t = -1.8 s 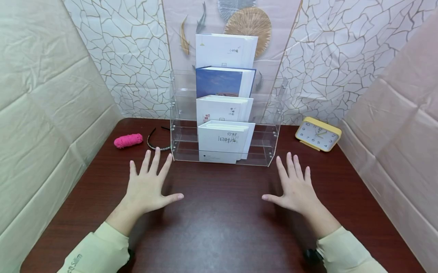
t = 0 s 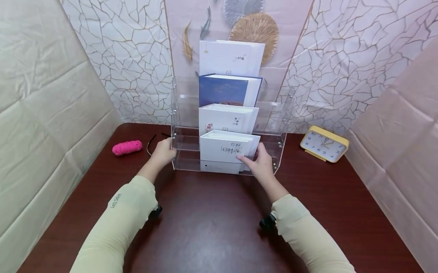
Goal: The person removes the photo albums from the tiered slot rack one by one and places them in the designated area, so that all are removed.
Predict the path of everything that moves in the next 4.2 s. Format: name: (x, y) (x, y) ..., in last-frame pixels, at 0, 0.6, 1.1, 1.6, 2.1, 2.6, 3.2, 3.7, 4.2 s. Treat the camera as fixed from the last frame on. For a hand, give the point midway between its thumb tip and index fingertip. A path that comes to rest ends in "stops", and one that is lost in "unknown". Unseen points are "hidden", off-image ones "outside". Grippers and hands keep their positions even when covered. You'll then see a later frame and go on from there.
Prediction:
white photo album with black Chinese lettering: (227, 154) (216, 149) (214, 149) (225, 140) (237, 133) (343, 107) (321, 172) (316, 174) (313, 173)
right hand: (248, 152) (240, 143) (236, 140) (250, 133) (265, 126) (368, 119) (345, 181) (328, 187) (333, 195)

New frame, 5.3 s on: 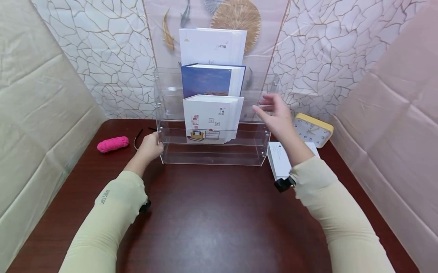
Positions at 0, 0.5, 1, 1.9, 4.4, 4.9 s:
white photo album with yellow and red illustration: (211, 121) (212, 121) (211, 121) (199, 114) hidden hidden
right hand: (263, 102) (236, 108) (235, 107) (220, 99) unknown

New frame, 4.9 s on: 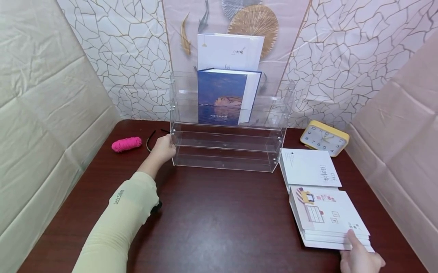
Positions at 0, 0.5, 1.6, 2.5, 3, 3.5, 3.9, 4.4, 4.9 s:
blue photo album with seaside cover: (226, 98) (226, 98) (226, 98) (227, 96) (226, 97) (213, 90) (213, 89) (228, 74) (255, 62)

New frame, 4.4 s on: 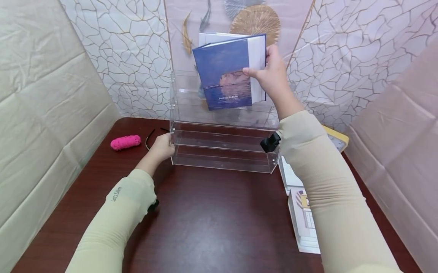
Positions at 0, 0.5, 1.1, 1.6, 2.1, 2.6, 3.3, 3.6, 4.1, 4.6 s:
blue photo album with seaside cover: (230, 74) (254, 62) (258, 179) (255, 208) (253, 205) stops
white photo album with teepee illustration: (216, 38) (216, 38) (216, 38) (216, 38) (216, 38) (216, 38) (216, 38) (216, 38) (230, 68) (230, 68)
right hand: (256, 64) (282, 52) (285, 162) (274, 194) (275, 191) (275, 191) (274, 139) (285, 68) (261, 54) (252, 62)

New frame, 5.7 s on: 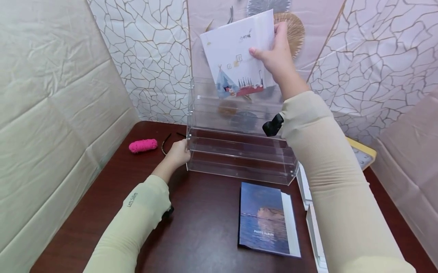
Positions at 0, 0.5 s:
white photo album with teepee illustration: (240, 55) (259, 36)
right hand: (263, 43) (290, 26)

